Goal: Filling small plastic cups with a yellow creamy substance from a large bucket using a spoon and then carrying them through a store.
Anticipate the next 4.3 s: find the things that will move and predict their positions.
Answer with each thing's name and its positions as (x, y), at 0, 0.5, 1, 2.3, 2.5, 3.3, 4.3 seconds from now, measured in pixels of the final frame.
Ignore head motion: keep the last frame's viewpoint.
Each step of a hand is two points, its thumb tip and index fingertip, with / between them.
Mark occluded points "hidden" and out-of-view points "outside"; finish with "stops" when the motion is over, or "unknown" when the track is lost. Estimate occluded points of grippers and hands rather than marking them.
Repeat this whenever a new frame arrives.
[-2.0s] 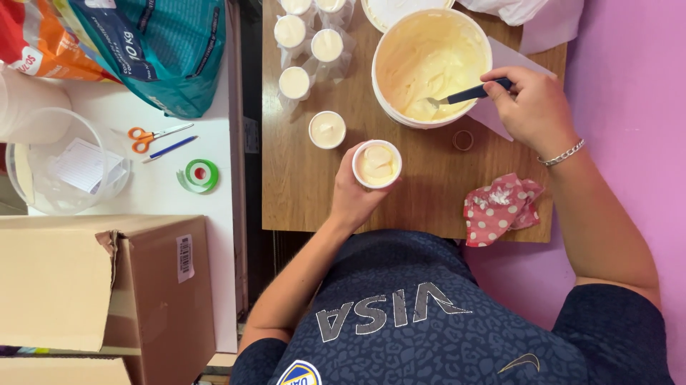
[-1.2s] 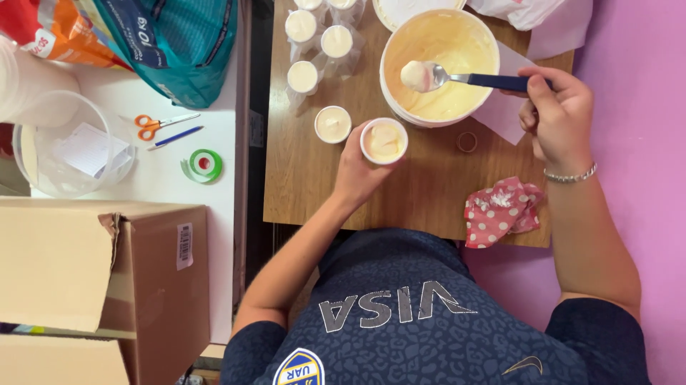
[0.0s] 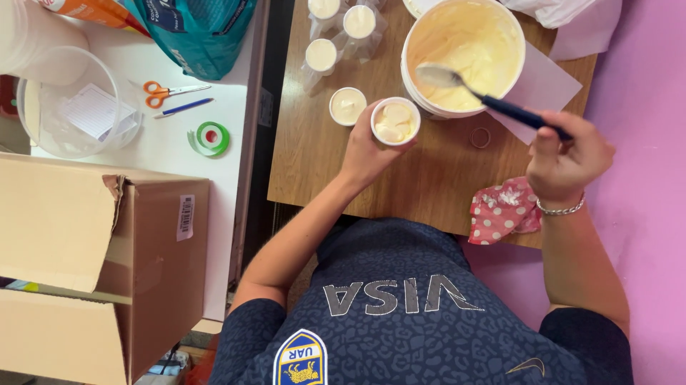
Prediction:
spoon with dark blue handle: (491, 103) (462, 84) (473, 74) (444, 141) (448, 141) (439, 152) (413, 161)
small plastic cup of cream: (394, 122) (393, 136) (395, 135) (384, 127) (385, 130) (381, 156) (382, 156)
left hand: (414, 141)/(390, 103) (412, 154)/(388, 115) (410, 152)/(390, 118) (403, 145)/(379, 109) (401, 146)/(381, 112) (391, 176)/(373, 136) (385, 171)/(369, 148)
right hand: (546, 129)/(547, 116) (486, 87)/(486, 82) (518, 68)/(509, 70) (489, 164)/(488, 152) (499, 166)/(498, 155) (478, 160)/(455, 149) (426, 169)/(423, 160)

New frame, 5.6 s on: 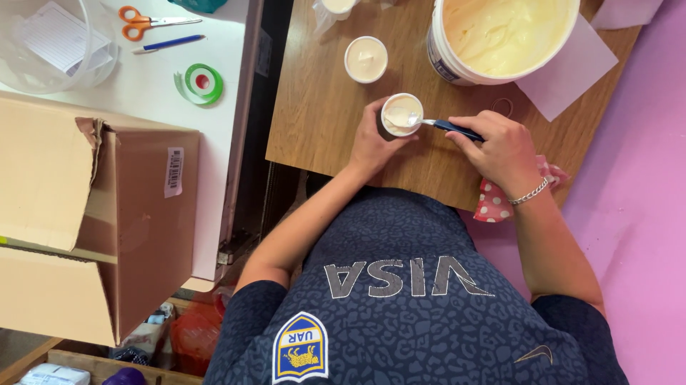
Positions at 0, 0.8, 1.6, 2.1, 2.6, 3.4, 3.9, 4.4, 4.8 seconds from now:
spoon with dark blue handle: (437, 124) (437, 122) (445, 109) (441, 117) (492, 80) (551, 29) (522, 44) (537, 50) (563, 42)
small plastic cup of cream: (402, 115) (401, 115) (399, 109) (400, 106) (400, 100) (410, 119) (410, 119) (409, 117) (409, 112)
left hand: (417, 139)/(386, 100) (411, 136)/(390, 99) (389, 130)/(381, 96) (399, 125)/(387, 95) (407, 126)/(383, 83) (411, 133)/(411, 103) (414, 133)/(412, 104) (415, 132)/(410, 102) (414, 128)/(408, 94)
right hand: (453, 132)/(449, 123) (453, 129)/(448, 119) (461, 121)/(460, 108) (459, 125)/(458, 115) (511, 96)/(516, 80) (563, 47)/(571, 28) (546, 46)/(542, 39) (585, 46)/(577, 45) (610, 53)/(604, 53)

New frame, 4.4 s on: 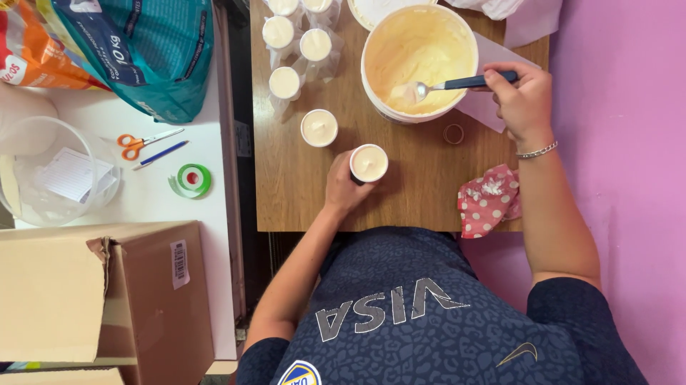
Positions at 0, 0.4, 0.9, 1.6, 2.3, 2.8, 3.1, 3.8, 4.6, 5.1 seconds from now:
spoon with dark blue handle: (452, 84) (469, 75) (440, 113) (410, 159) (406, 168) (394, 168) (390, 174) (387, 167) (382, 161) (381, 159)
small plastic cup of cream: (369, 164) (367, 159) (372, 130) (358, 142) (355, 171) stops
left hand: (378, 175)/(365, 151) (376, 171)/(362, 145) (386, 143)/(363, 116) (375, 153)/(345, 131) (368, 183)/(348, 158) (372, 182)/(339, 161) (371, 184)/(342, 164) (370, 184)/(339, 163) (370, 188)/(342, 160) (358, 188)/(342, 159)
right hand: (489, 72)/(483, 73) (509, 73)/(504, 75) (485, 106)/(483, 106) (450, 175)/(455, 171) (434, 167)/(432, 157) (422, 163)/(409, 161) (404, 176)/(403, 168) (403, 170)/(401, 165) (396, 159)/(395, 156) (395, 158)/(393, 153)

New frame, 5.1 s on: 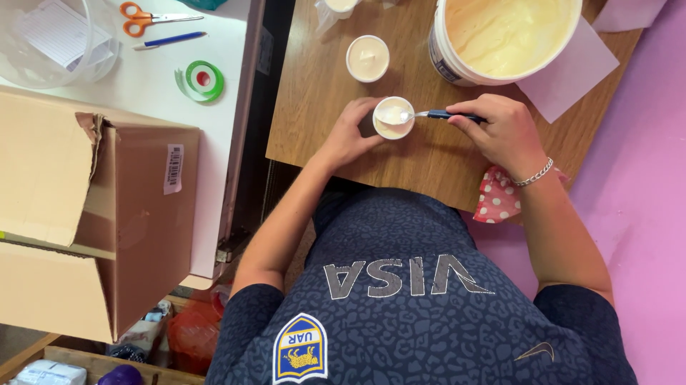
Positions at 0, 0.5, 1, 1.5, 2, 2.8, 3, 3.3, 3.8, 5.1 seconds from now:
left hand: (391, 139)/(385, 103) (397, 140)/(381, 106) (404, 138)/(380, 104) (390, 139)/(377, 90) (400, 135)/(384, 103) (403, 130)/(380, 101) (398, 132)/(387, 102) (381, 130)/(381, 87) (409, 129)/(386, 96) (401, 133)/(387, 91)

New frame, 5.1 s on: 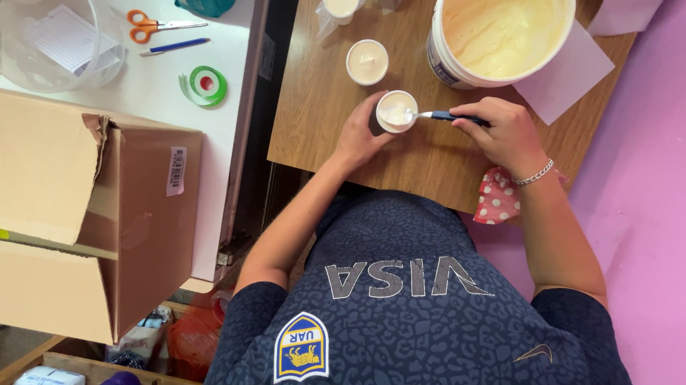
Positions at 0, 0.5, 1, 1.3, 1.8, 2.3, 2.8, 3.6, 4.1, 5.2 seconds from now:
spoon with dark blue handle: (436, 114) (445, 105) (448, 115) (497, 84) (522, 62) (501, 70) (498, 72) (498, 72) hidden hidden
small plastic cup of cream: (397, 112) (394, 109) (391, 109) (391, 110) (391, 110) (392, 111) (383, 115) (270, 175) (233, 283) outside
small plastic cup of cream: (367, 63) (367, 63) (367, 63) (367, 63) (367, 63) (367, 63) (367, 63) (365, 66) (301, 193) outside
left hand: (400, 134)/(386, 93) (397, 135)/(384, 94) (402, 129)/(386, 92) (401, 128)/(386, 93) (406, 127)/(388, 92) (405, 125)/(388, 94) (397, 127)/(379, 97) (297, 171)/(250, 163) (256, 273)/(209, 281) outside
right hand: (454, 119)/(453, 114) (463, 112)/(463, 104) (466, 121)/(466, 114) (521, 93)/(521, 84) (552, 70)/(544, 67) (514, 79)/(518, 73) (558, 112)/(541, 115) (352, 79)/(399, 26) (301, 200)/(311, 145) outside

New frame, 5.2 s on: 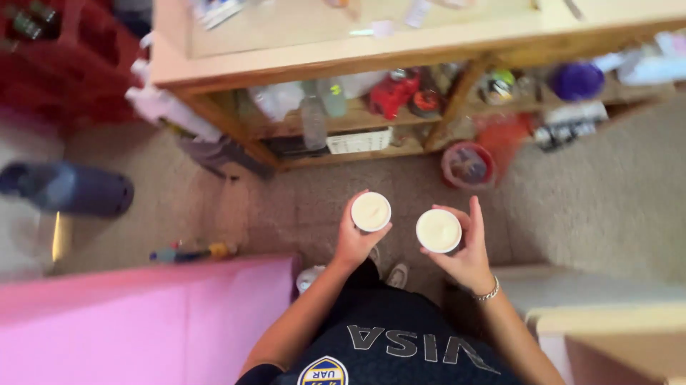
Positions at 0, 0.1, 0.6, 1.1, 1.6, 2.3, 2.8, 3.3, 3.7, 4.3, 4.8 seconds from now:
small plastic cup of cream: (371, 212) (355, 211) (226, 181) (138, 156) (59, 109) outside outside outside outside outside outside
small plastic cup of cream: (438, 231) (419, 219) (277, 159) (161, 112) (73, 67) outside outside outside outside outside outside
left hand: (390, 227)/(365, 194) (375, 225)/(348, 191) (251, 182)/(214, 167) (160, 146)/(124, 149) (78, 100)/(45, 104) outside outside outside outside outside outside
right hand: (421, 253)/(479, 195) (404, 243)/(453, 178) (278, 185)/(279, 108) (175, 134)/(144, 63) (81, 87)/(58, 22) outside outside outside outside outside outside

